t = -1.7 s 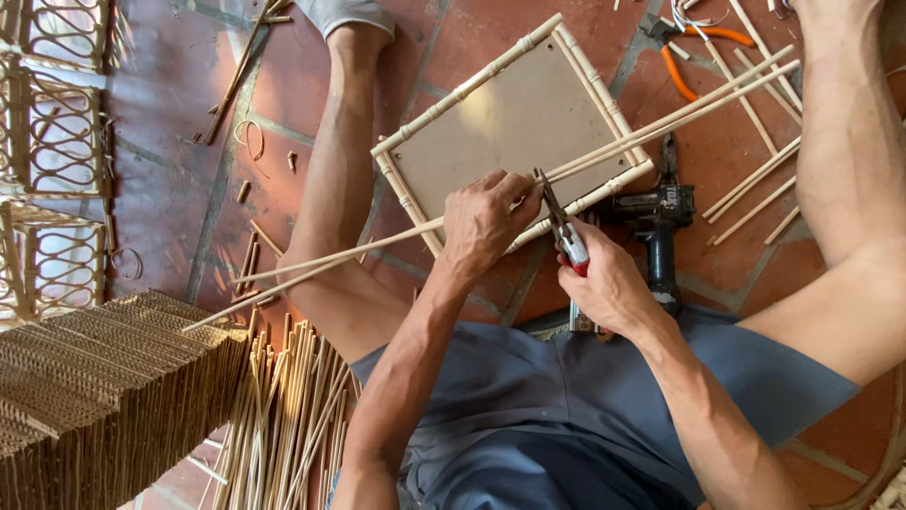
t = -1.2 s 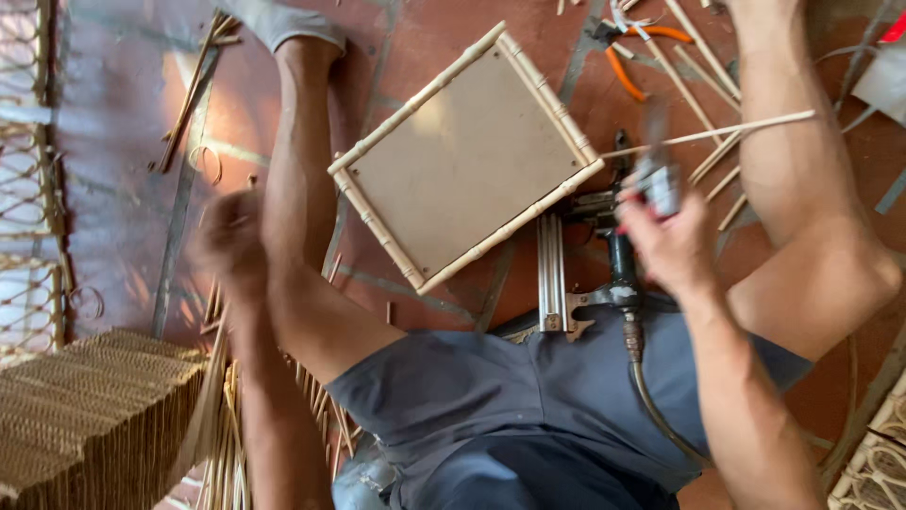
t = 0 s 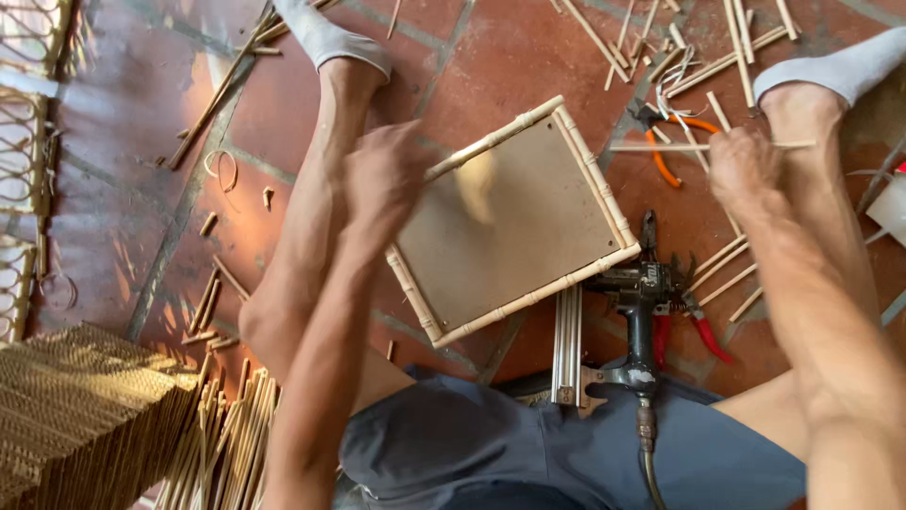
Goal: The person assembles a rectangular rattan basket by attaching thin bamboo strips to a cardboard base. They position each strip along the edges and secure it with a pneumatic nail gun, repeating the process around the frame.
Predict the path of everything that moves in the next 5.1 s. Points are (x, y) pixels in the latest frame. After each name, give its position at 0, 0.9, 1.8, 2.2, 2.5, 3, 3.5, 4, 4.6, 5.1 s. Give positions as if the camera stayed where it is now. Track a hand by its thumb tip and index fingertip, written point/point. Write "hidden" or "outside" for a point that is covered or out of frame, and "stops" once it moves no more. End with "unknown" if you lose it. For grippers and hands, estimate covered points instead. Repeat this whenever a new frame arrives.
rattan basket with board base and woven lining: (510, 222) (436, 223) (455, 235) (454, 232) (455, 232) (451, 231) (450, 228) (452, 227) (461, 226) (441, 222)
black pneumatic nail gun: (634, 323) (634, 323) (634, 323) (634, 323) (634, 323) (634, 323) (697, 314) (544, 192) (534, 183) (464, 195)
short cut rattan strip: (712, 146) (455, 152) (441, 169) (434, 169) (438, 168) (429, 176) (428, 170) (430, 168) (433, 167) (410, 162)
left hand: (430, 144)/(420, 115) (452, 163)/(447, 140) (440, 173)/(439, 164) (439, 171)/(441, 162) (475, 154)/(482, 146) (470, 162)/(492, 145) (478, 162)/(495, 139) (484, 156)/(495, 136) (480, 157)/(490, 135) (407, 127)/(382, 96)
right hand: (718, 145)/(722, 142) (483, 145)/(484, 141) (553, 119)/(554, 101) (527, 132)/(531, 111) (522, 136)/(527, 114) (683, 306)/(678, 319) (686, 331)/(692, 311) (586, 202)/(561, 179) (574, 198)/(551, 172) (517, 208)/(499, 188)

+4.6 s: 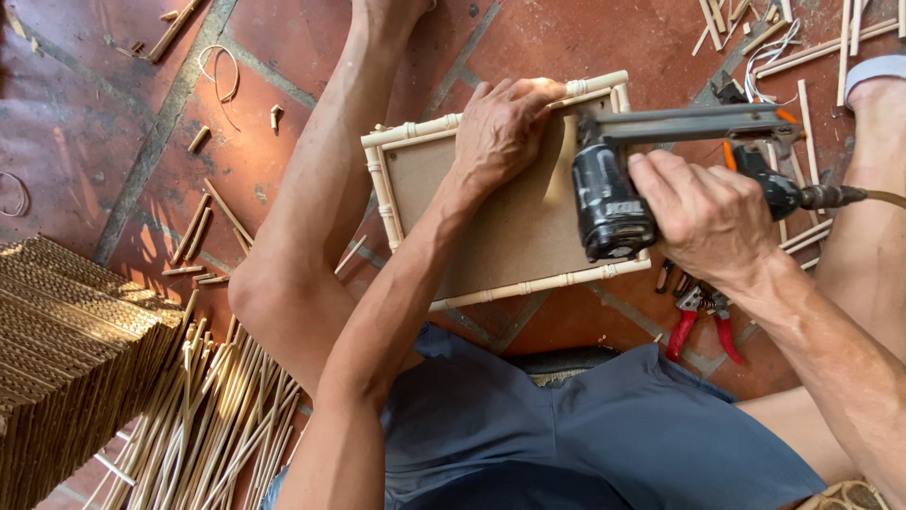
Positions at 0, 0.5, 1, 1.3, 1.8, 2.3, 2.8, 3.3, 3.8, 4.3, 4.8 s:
rattan basket with board base and woven lining: (507, 191) (502, 191) (505, 188) (520, 183) (530, 175) (530, 177) (530, 178) (507, 194) (485, 184) (522, 236) (529, 240)
black pneumatic nail gun: (677, 187) (594, 190) (566, 190) (551, 200) (500, 206) (447, 214) (473, 278) (685, 397) (667, 355) stops
short cut rattan strip: (495, 120) (491, 119) (484, 113) (484, 113) (484, 113) (484, 113) (484, 113) (496, 125) (468, 260) (529, 317) (534, 305)
left hand: (540, 114)/(558, 91) (476, 67)/(453, 20) (424, 72)/(409, 40) (411, 119)/(395, 106) (412, 114)/(404, 100) (405, 114)/(402, 97) (396, 117)/(396, 98) (492, 124)/(473, 117) (464, 284)/(457, 260) (480, 291)/(481, 267) (571, 208)/(571, 190)
right hand: (657, 189)/(642, 155) (594, 191)/(582, 165) (587, 194)/(561, 165) (579, 187)/(555, 157) (530, 192)/(507, 164) (484, 200)/(461, 172) (523, 259)/(485, 216) (666, 365)/(653, 371) (647, 330)/(664, 351) unknown

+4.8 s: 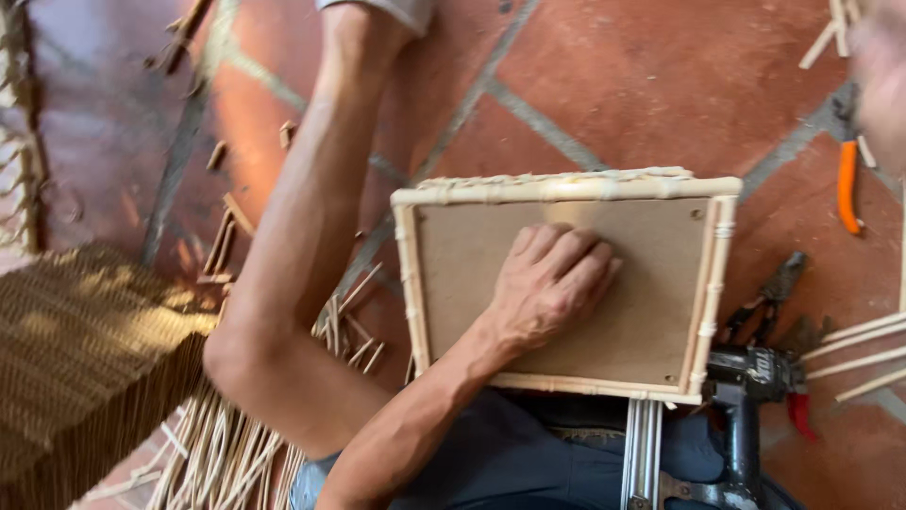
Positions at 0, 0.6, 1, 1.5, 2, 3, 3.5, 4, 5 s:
rattan basket with board base and woven lining: (559, 288) (580, 264) (552, 274) (546, 275) (544, 273) (542, 270) (546, 267) (552, 267) (567, 274)
black pneumatic nail gun: (729, 422) (729, 422) (729, 422) (729, 422) (729, 422) (810, 408) (778, 365) (722, 370) (611, 339)
short cut rattan strip: (552, 380) (566, 362) (551, 387) (544, 390) (542, 389) (532, 388) (545, 384) (546, 384) (541, 396)
short cut rattan strip: hidden (578, 172) (556, 202) (555, 208) (550, 209) (553, 205) (555, 199) (557, 199) (551, 213)
left hand: (613, 265)/(613, 248) (571, 185)/(578, 161) (566, 207)/(566, 199) (559, 203)/(564, 198) (553, 210)/(575, 203) (568, 213)/(608, 195) (556, 205)/(611, 194) (570, 213)/(603, 193) (492, 178)/(446, 109)
right hand: (806, 38)/(799, 20) (631, 173)/(606, 165) (874, 198)/(831, 199) (678, 220)/(679, 223) (769, 210)/(786, 172) (762, 398)/(798, 352) (775, 345)/(758, 307) (719, 348)/(708, 312) (605, 330)/(589, 299)

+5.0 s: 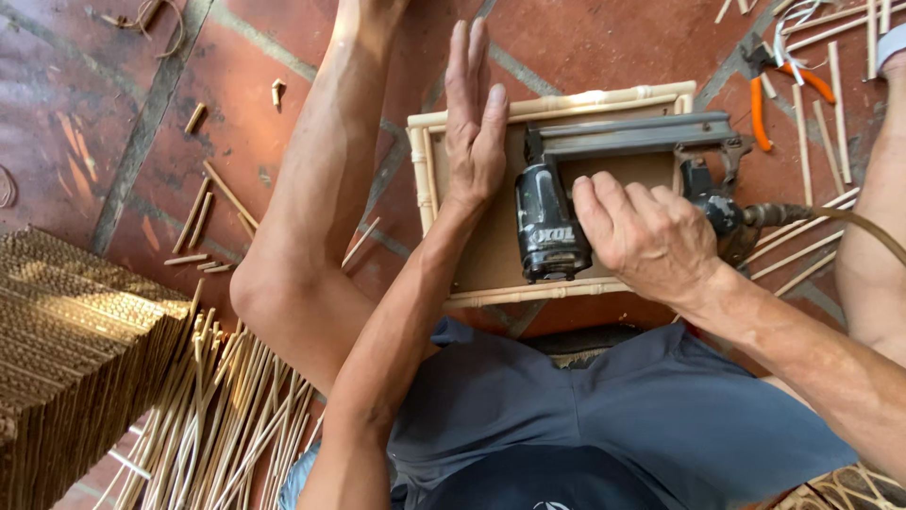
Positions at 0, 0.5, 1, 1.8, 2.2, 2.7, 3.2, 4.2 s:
rattan basket with board base and woven lining: (555, 195) (564, 195) (566, 192) (549, 185) (535, 183) (578, 105) (543, 138) (494, 144)
black pneumatic nail gun: (616, 205) (619, 205) (581, 209) (770, 355) (729, 330) (664, 289) (687, 320) (687, 320)
short cut rattan strip: (555, 286) (565, 283) (563, 283) (555, 280) (540, 270) hidden hidden hidden
left hand: (498, 96)/(457, 35) (436, 107)/(414, 85) (444, 116)/(444, 108) (409, 120)/(402, 115) (423, 183)/(438, 186) (618, 254)/(644, 241) (428, 204)/(429, 190) (406, 168)/(429, 152)
right hand: (605, 211)/(591, 182) (604, 215)/(587, 182) (574, 215)/(553, 180) (743, 370)/(751, 338) (724, 318)/(720, 312) (661, 272)/(657, 284) (689, 266)/(698, 254) (497, 274)/(506, 279)

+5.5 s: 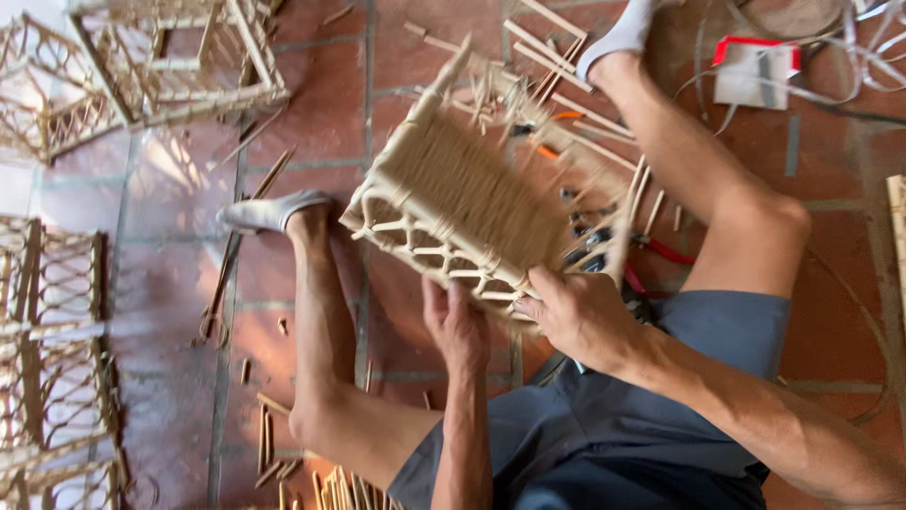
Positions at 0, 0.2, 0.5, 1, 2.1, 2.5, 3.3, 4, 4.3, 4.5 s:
rattan basket with board base and woven lining: (488, 198) (554, 173) (643, 161) (805, 170) outside outside hidden hidden hidden hidden
open rattan basket frame: (184, 54) (184, 54) (184, 54) (184, 54) (184, 54) (184, 54) (184, 54) (352, 166) (393, 220) (380, 221)
left hand: (461, 285)/(449, 261) (517, 275)/(517, 269) (598, 279)/(598, 287) (718, 279)/(704, 289) (425, 279)/(425, 269) (445, 283)/(446, 276) (278, 78)/(231, 68) (438, 276)/(421, 269) (463, 327)/(428, 296) (175, 482)/outside
right hand: (525, 304)/(542, 292) (547, 308)/(548, 284) (646, 321)/(638, 288) (784, 358)/(813, 330) outside outside (589, 42)/(603, 32) (616, 221)/(616, 205) (597, 217)/(600, 191) unknown

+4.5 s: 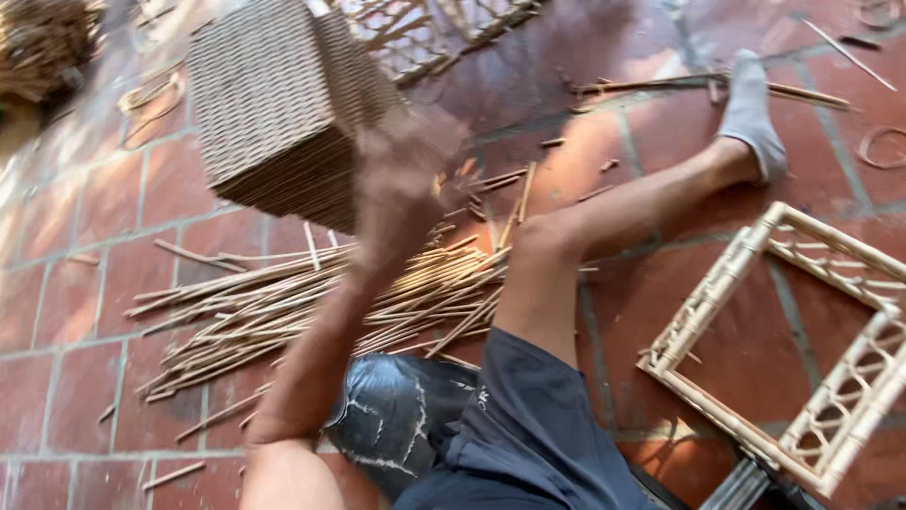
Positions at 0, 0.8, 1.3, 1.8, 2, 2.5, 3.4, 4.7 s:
open rattan basket frame: (786, 344) (786, 344) (786, 344) (845, 366) (834, 365) (803, 362) (795, 353) (760, 352)
brown base board with woven face: (304, 85) (843, 430) (855, 367) (830, 365) (815, 365) (790, 359) (797, 357) (778, 352)
left hand: (471, 183)/(440, 133) (845, 384)/(899, 355) (731, 298)/(718, 275) (727, 339)/(733, 293) (715, 339)/(724, 288) (689, 336)/(701, 283) (696, 335)/(706, 283) (726, 365)/(755, 326)

